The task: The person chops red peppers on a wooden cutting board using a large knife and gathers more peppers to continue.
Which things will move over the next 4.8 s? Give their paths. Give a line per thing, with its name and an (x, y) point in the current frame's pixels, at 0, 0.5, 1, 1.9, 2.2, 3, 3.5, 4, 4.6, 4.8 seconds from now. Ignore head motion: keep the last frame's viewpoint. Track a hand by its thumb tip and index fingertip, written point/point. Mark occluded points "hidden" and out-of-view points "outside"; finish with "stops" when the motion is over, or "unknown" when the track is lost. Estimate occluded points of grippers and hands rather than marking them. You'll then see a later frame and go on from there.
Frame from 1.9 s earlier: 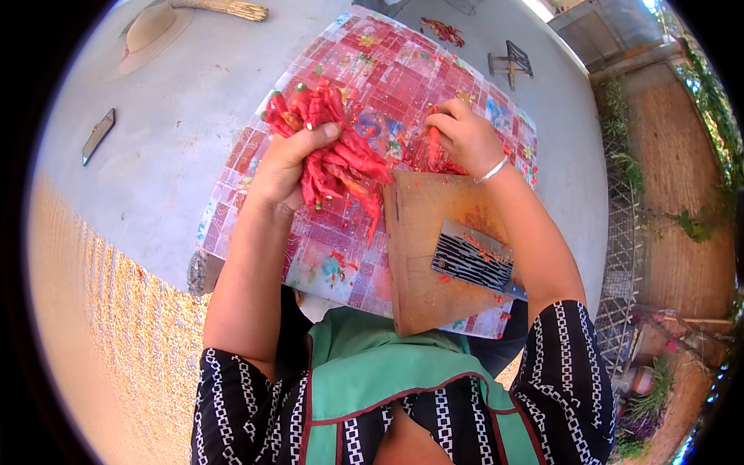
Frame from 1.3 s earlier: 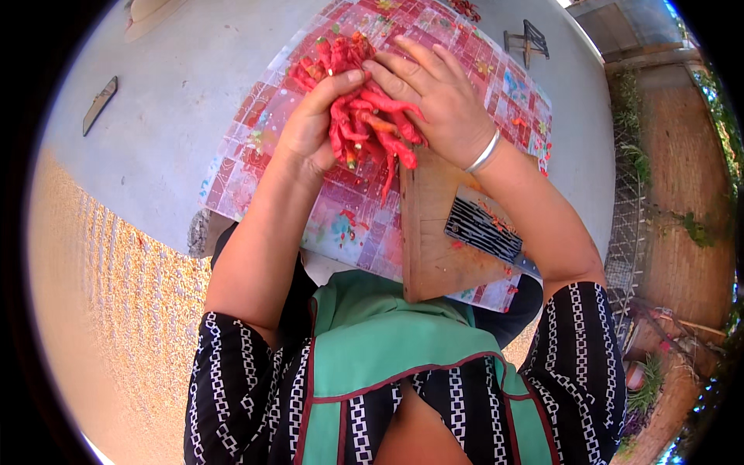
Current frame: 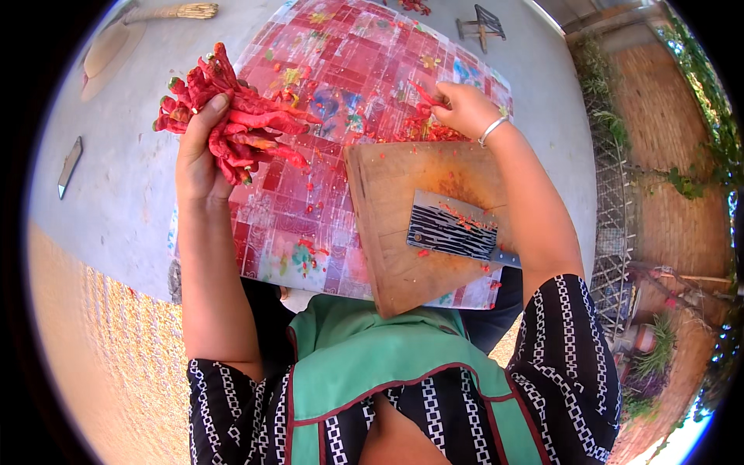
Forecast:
bunch of red chili peppers: (227, 119) (403, 181) (464, 211) (464, 113) (462, 118) (467, 200) (463, 203) (448, 216) (450, 210) (447, 204)
cleaver with striped blade: (456, 229) (456, 229) (456, 229) (443, 220) (445, 219) (492, 152) stops
single red chili pepper: (428, 96) (438, 178) (489, 195) hidden hidden hidden hidden hidden hidden hidden
left hand: (221, 100)/(235, 83) (410, 199)/(412, 163) (487, 227)/(485, 196) (476, 120)/(471, 94) (461, 125)/(463, 101) (454, 216)/(460, 178) (448, 216)/(449, 179) (449, 249)/(462, 180) (449, 216)/(456, 177) (459, 216)/(465, 179)
right hand: (431, 114)/(435, 109) (453, 181)/(447, 170) (488, 208)/(486, 188) (489, 260)/(497, 241) (488, 263)/(496, 244) (493, 199)/(491, 187) (495, 197)/(493, 184) (468, 185)/(463, 175) stops

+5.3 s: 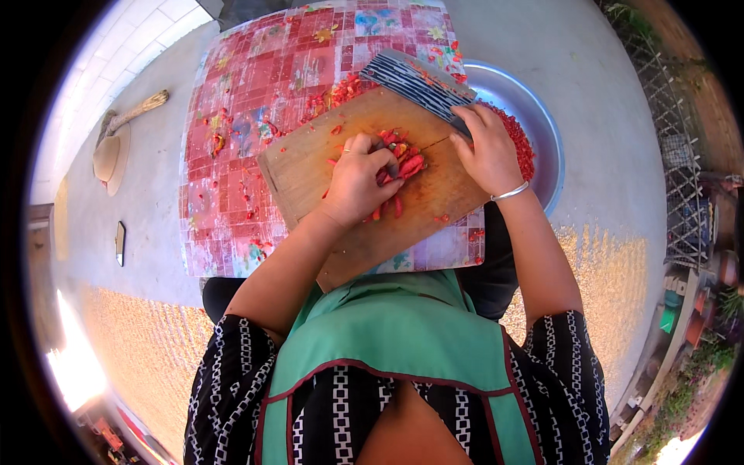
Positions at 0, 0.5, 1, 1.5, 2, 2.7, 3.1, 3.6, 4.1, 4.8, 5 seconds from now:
cleaver with striped blade: (420, 85) (429, 74) (391, 128) (398, 137) (397, 137) (387, 135) (387, 130) (387, 112) (371, 120) (366, 122) (369, 112)
right hand: (454, 133)/(453, 109) (482, 143)/(488, 118) (450, 173)/(450, 160) (461, 189)/(459, 169) (464, 193)/(463, 174) (451, 183)/(450, 167) (457, 187)/(458, 167) (451, 169)/(454, 154) (427, 160)/(429, 152) (423, 165)/(424, 155) (435, 166)/(438, 155)

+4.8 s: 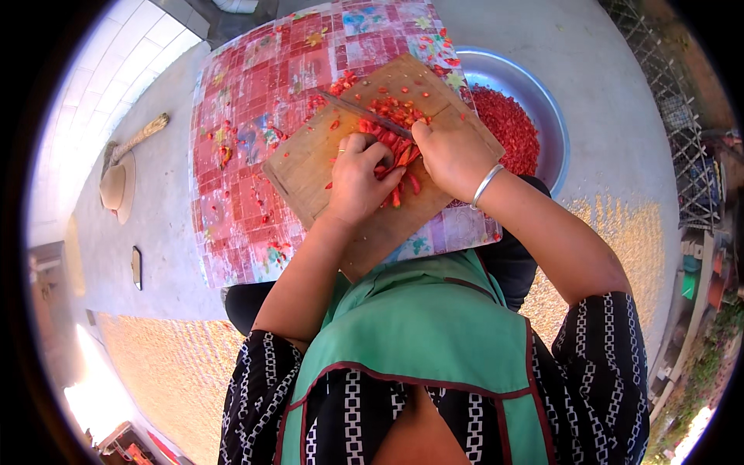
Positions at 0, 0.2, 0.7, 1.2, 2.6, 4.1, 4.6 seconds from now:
bunch of red chili peppers: (393, 160) (393, 155) (396, 163) (396, 168) (396, 169) (377, 160) (371, 168)
cleaver with striped blade: (367, 115) (368, 103) (364, 118) (380, 135) (363, 122) (379, 108) (379, 108)
left hand: (398, 172)/(385, 162) (396, 169)/(386, 160) (402, 170)/(390, 161) (401, 169)/(387, 161) (403, 170)/(386, 157) (392, 179)/(356, 138) (393, 184)/(365, 146)
right hand: (429, 148)/(428, 139) (441, 146)/(441, 135) (437, 151)/(436, 143) (459, 170)/(456, 157) (424, 153)/(425, 144) (401, 163)/(382, 133) (387, 163)/(378, 157)

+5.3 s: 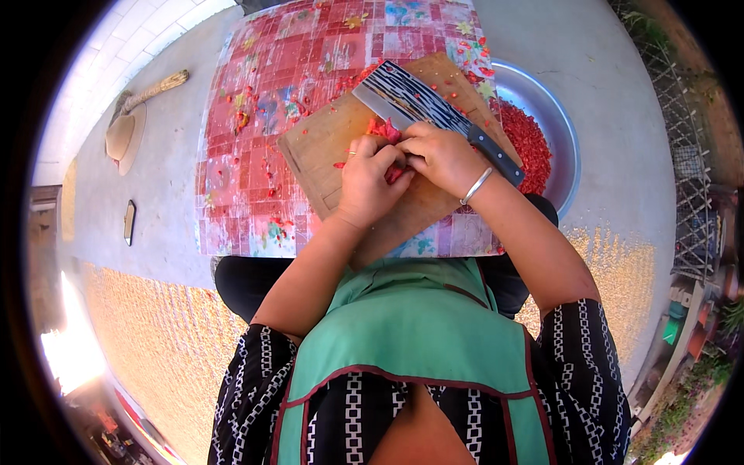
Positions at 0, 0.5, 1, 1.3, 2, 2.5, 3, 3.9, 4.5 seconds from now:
bunch of red chili peppers: (388, 153) (389, 149) (404, 156) (411, 166) (410, 164) (410, 160) (410, 166) (406, 162) (399, 167)
cleaver with striped blade: (412, 103) (412, 103) (419, 107) (467, 55) (416, 83) (397, 111) (393, 129) (395, 117) (391, 139)
left hand: (408, 176)/(400, 163) (406, 174)/(397, 163) (411, 181)/(401, 165) (423, 186)/(403, 161) (413, 177)/(404, 167) (415, 178)/(407, 167) (415, 178)/(410, 168) (408, 176)/(406, 164) (404, 179)/(401, 166)
right hand: (408, 158)/(401, 152) (410, 156)/(403, 145) (486, 143)/(487, 120) (506, 147)/(516, 123) (467, 176)/(475, 141) (457, 183)/(462, 153) (451, 184)/(463, 171) (453, 182)/(467, 169) (460, 198)/(474, 187)

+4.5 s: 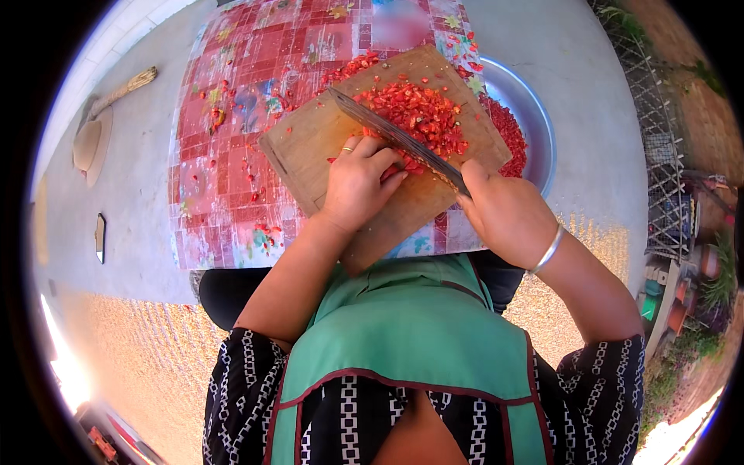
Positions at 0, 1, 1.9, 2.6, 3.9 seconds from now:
bunch of red chili peppers: (394, 164) (391, 163) (387, 172) (378, 170) (394, 165)
cleaver with striped blade: (395, 136) (386, 119) (370, 127) (368, 129) (404, 130)
right hand: (463, 197)/(477, 185) (446, 186)/(461, 174) (424, 179)/(437, 168) (421, 181)/(433, 171) (455, 191)/(469, 178)

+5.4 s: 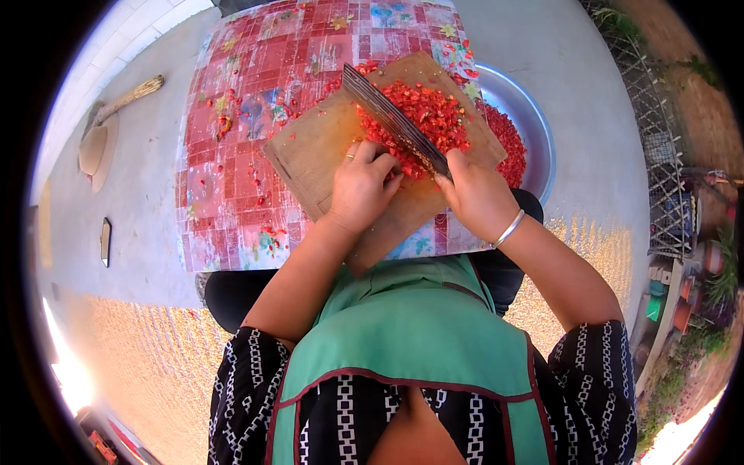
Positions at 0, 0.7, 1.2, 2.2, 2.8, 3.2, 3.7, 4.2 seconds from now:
bunch of red chili peppers: (391, 167) (389, 172) (385, 174) (378, 178) (368, 177) (368, 179) (374, 174) (374, 172)
cleaver with striped blade: (393, 119) (396, 150) (389, 156) (352, 124) stops
left hand: (397, 176)/(394, 164) (391, 178)/(388, 170) (388, 184)/(388, 173) (381, 185)/(378, 171) (351, 156)/(341, 143) (357, 168)/(344, 158) (387, 179)/(363, 158) (385, 178)/(369, 164)
right hand: (441, 181)/(455, 168) (456, 210)/(469, 198) (447, 207)/(460, 192) (400, 173)/(415, 162) stops

